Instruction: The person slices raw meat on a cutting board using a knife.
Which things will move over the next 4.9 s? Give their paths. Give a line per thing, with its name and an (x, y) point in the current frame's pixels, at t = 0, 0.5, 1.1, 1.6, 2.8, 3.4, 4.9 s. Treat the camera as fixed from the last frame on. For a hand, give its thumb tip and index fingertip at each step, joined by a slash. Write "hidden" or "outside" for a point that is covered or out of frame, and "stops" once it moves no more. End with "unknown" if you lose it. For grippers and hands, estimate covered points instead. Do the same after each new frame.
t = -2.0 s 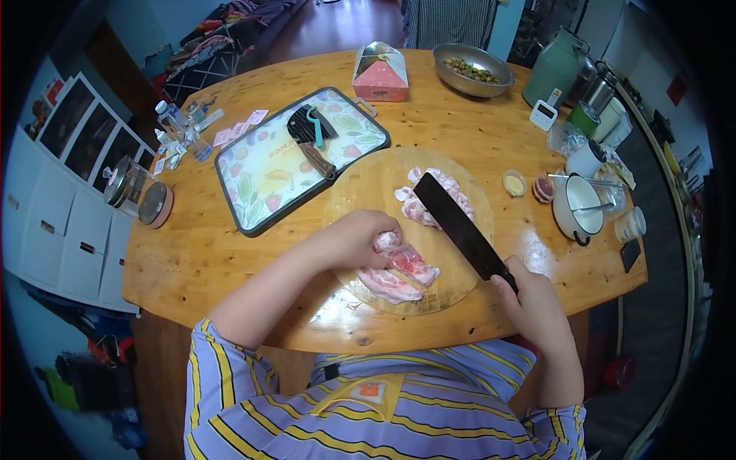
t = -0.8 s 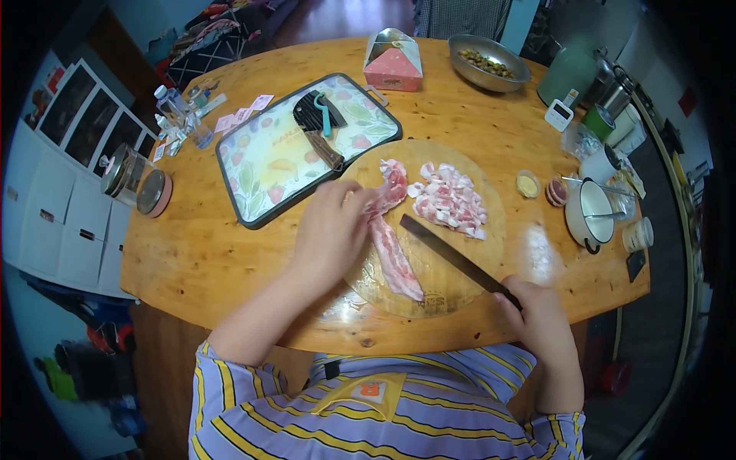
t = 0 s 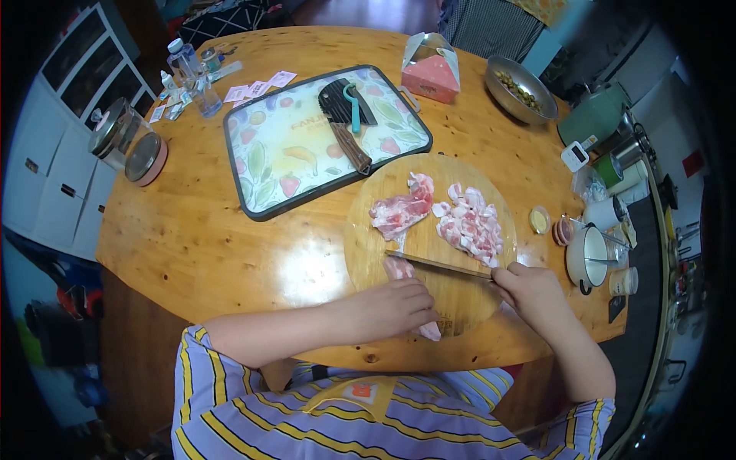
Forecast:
black cleaver: (449, 267) (432, 269) (455, 276) (443, 238) (481, 293) (484, 303) (458, 290)
narrow strip of raw pork: (412, 298) (409, 296) (418, 296) (456, 304) (480, 296) (481, 289) (478, 282)
left hand: (404, 332)/(432, 317) (405, 338)/(430, 322) (410, 337)/(437, 321) (422, 322)/(453, 295) (448, 307)/(456, 297) (446, 298)/(453, 291) (443, 295)/(448, 289)
right hand: (491, 288)/(502, 284) (483, 293)/(485, 289) (495, 304)/(504, 301) (481, 277)/(489, 271) (507, 328)/(515, 322) (520, 345)/(524, 337) (489, 325)/(495, 322)

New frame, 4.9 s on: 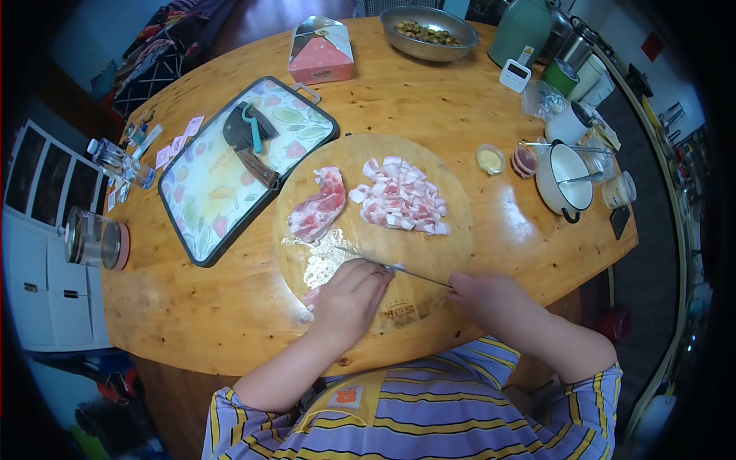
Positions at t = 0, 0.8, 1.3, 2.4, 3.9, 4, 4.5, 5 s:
black cleaver: (405, 271) (423, 285) (418, 281) (415, 267) (425, 290) (415, 286) (360, 268) (417, 278)
left hand: (387, 283)/(387, 276) (382, 289)/(385, 280) (384, 286)/(384, 280) (380, 295)/(382, 286) (381, 291)/(378, 288) (381, 291)/(380, 287) (379, 292)/(379, 288) (374, 298)/(375, 290)
right hand: (452, 299)/(460, 293) (473, 318)/(486, 310) (466, 316)/(477, 306) (459, 305)/(470, 296) (479, 325)/(492, 313) (470, 324)/(482, 312) (419, 300)/(421, 292) (462, 307)/(471, 298)

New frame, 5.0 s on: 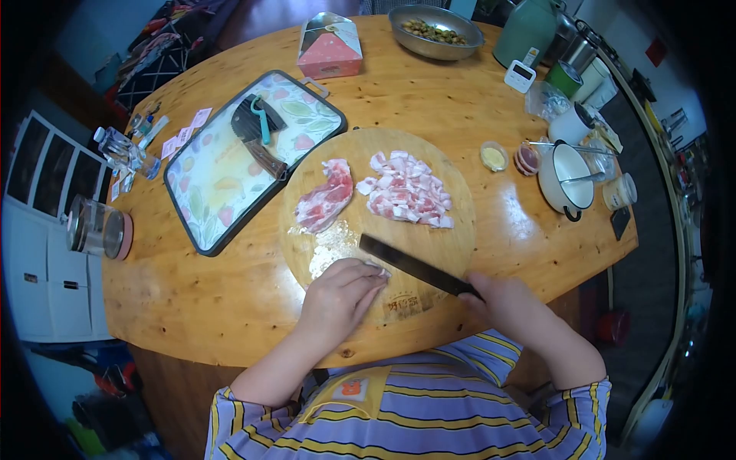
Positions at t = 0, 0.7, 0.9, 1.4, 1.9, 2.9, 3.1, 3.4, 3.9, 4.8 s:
black cleaver: (421, 270) (401, 275) (408, 279) (423, 287) (382, 268) (421, 276) (434, 263) (417, 253) (403, 283) (340, 260)
right hand: (465, 299)/(474, 291) (451, 309)/(464, 301) (456, 314)/(469, 305) (473, 322)/(487, 313) (435, 304)/(444, 293) (466, 304)/(473, 294) (469, 299)/(474, 289) (457, 297)/(467, 288) (451, 317)/(464, 308) (403, 292)/(401, 283)

